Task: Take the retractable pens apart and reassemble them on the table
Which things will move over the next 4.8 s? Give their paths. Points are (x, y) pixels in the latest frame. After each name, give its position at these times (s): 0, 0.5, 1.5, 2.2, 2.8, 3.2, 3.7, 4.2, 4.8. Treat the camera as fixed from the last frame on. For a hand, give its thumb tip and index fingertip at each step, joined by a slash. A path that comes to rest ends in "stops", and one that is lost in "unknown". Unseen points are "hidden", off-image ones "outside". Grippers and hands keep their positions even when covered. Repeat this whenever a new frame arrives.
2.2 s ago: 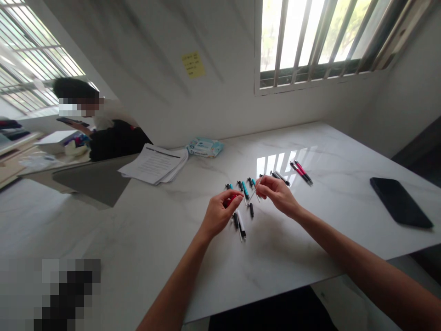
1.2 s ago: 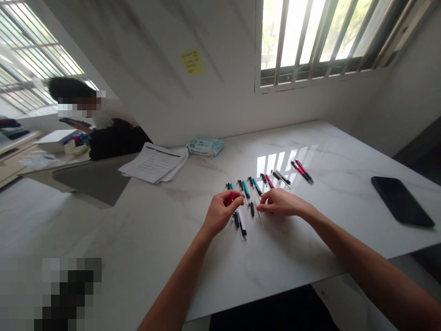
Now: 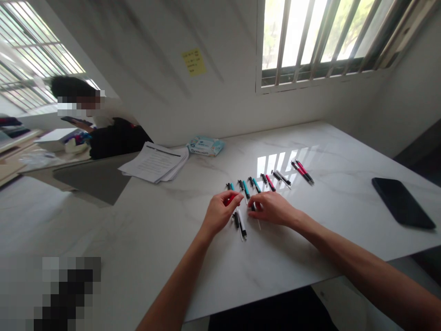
red retractable pen barrel: (231, 198) (232, 197) (238, 203) (251, 193) (263, 184) (268, 216) (264, 213) (262, 216) (259, 218)
left hand: (243, 196)/(243, 200) (244, 197)/(244, 200) (244, 196)/(240, 188) (251, 202)/(247, 198) (249, 200)/(242, 200) (249, 202)/(244, 202) (248, 200)/(251, 200) (244, 202)/(247, 203) (251, 202)/(249, 201)
right hand: (252, 213)/(251, 210) (254, 216)/(252, 214) (240, 214)/(247, 211) (257, 186)/(255, 185) (265, 190)/(270, 189) (277, 221)/(273, 223) (271, 223)/(259, 215) (270, 230)/(258, 220) (259, 209)/(257, 202)

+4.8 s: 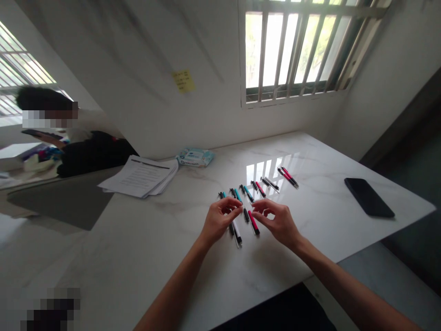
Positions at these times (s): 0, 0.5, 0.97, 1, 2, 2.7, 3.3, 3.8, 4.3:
red retractable pen: (289, 177) (289, 177) (289, 177) (289, 177) (289, 175) (274, 164) (236, 198) (232, 198) (232, 197)
left hand: (244, 208)/(242, 207) (242, 208)/(241, 202) (226, 201)/(229, 196) (226, 201)/(229, 196) (226, 201)/(229, 197) (227, 197)/(227, 190) (236, 204)/(237, 199) (232, 199)/(234, 204) (233, 199)/(234, 202)
right hand: (252, 214)/(251, 208) (245, 204)/(244, 204) (244, 213)/(242, 216) (244, 213)/(242, 216) (291, 178)/(290, 175) (279, 163)/(277, 157) (245, 182)/(256, 196) (243, 190)/(245, 193) (242, 188)/(244, 194)

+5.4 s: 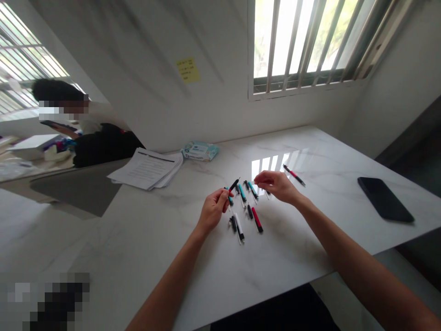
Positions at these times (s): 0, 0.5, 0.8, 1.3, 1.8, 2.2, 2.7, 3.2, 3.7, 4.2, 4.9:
red retractable pen: (228, 192) (234, 193) (235, 191) (241, 197) (231, 192) (233, 191) (234, 192) (234, 194) (237, 197) (232, 193) (237, 195)
black pen grip section: hidden hidden hidden hidden hidden hidden hidden (243, 179) (260, 164) (269, 205) (259, 204)
left hand: (228, 190)/(233, 198) (236, 195)/(237, 198) (236, 196)/(238, 197) (240, 198)/(243, 205) (232, 192)/(236, 200) (233, 194)/(236, 200) (234, 194)/(237, 200) (233, 194)/(237, 200) (239, 199)/(243, 197) (237, 196)/(239, 193) (240, 199)/(242, 195)
right hand: (256, 186)/(254, 183) (263, 203)/(256, 203) (253, 201)/(257, 201) (240, 183)/(251, 194) (235, 183)/(233, 173) (241, 187)/(237, 173) (242, 183)/(240, 174) (246, 180)/(246, 165) (264, 163)/(266, 154) (269, 201)/(265, 200) (262, 203)/(260, 199)

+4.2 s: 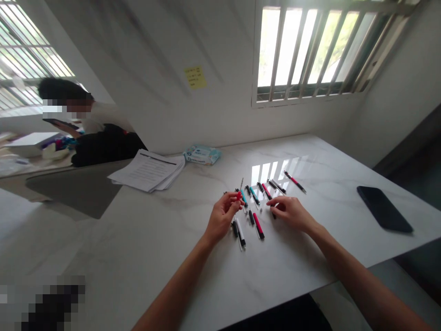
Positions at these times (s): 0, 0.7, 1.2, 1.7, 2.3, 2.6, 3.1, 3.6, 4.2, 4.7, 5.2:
red retractable pen: (237, 198) (241, 200) (241, 200) (241, 200) (241, 200) (247, 205) (243, 206) (240, 209) (237, 206) (245, 214) (246, 215)
black pen grip section: (272, 211) (262, 209) stops
thin white ink refill: (242, 185) (246, 190) (247, 191) (247, 191) (244, 187) (254, 205) (272, 189) (256, 214) (274, 219) hidden hidden
left hand: (242, 201)/(243, 198) (244, 204)/(246, 200) (245, 205)/(246, 201) (245, 205)/(246, 200) (247, 204)/(246, 202) (254, 211)/(254, 208) (251, 210)/(251, 212) (255, 214)/(252, 212) (251, 208)/(252, 209) (259, 217)/(255, 227) (258, 218)/(258, 224)
right hand: (272, 207)/(268, 206) (265, 209)/(263, 204) (264, 216)/(260, 209) (266, 215)/(259, 205) (263, 208)/(261, 200) (252, 209)/(249, 204) (268, 192)/(262, 191) (250, 218)/(247, 221) (271, 212)/(267, 204) (259, 227)/(251, 207) (259, 220)/(254, 207)

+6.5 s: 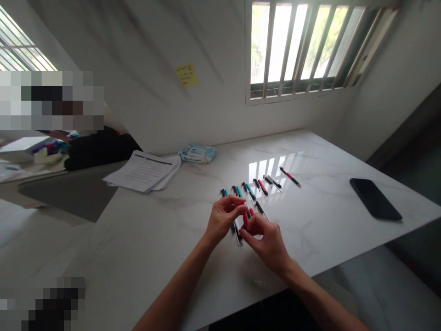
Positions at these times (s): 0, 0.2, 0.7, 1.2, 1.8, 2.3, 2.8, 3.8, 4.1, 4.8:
red retractable pen: (245, 221) (253, 211) (261, 206) (277, 209) (269, 215) stops
left hand: (247, 206)/(245, 203) (245, 203)/(245, 201) (255, 213)/(253, 210) (238, 200)/(243, 198) (234, 197)/(245, 196) (241, 201)/(257, 205) (239, 197)/(251, 196) (230, 195)/(235, 193) stops
right hand: (241, 231)/(249, 233) (256, 218)/(259, 214) (264, 207)/(263, 203) (281, 211)/(279, 210) (274, 214)/(272, 217) (254, 217)/(249, 217) (259, 209)/(257, 210) (300, 196)/(296, 194) (304, 207)/(303, 205) (266, 200)/(264, 200)

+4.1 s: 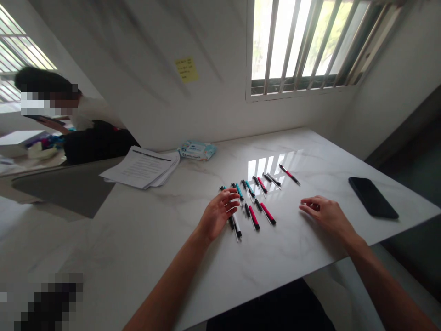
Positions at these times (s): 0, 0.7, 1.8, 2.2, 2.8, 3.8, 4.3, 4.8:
red retractable pen: (289, 175) (289, 175) (289, 175) (289, 175) (289, 175) (231, 183) (232, 191) (230, 190)
left hand: (231, 193)/(236, 191) (231, 194)/(234, 190) (225, 191)/(229, 187) (227, 191)/(229, 187) (226, 191)/(229, 187) (235, 198)/(228, 182) (229, 195)/(232, 195) (226, 193)/(228, 194)
right hand: (302, 205)/(301, 203) (265, 197)/(263, 197) (264, 203)/(259, 203) (259, 203)/(252, 201) (263, 196)/(257, 197) (241, 179)/(244, 185) (242, 185)/(242, 188) (244, 181)/(244, 189)

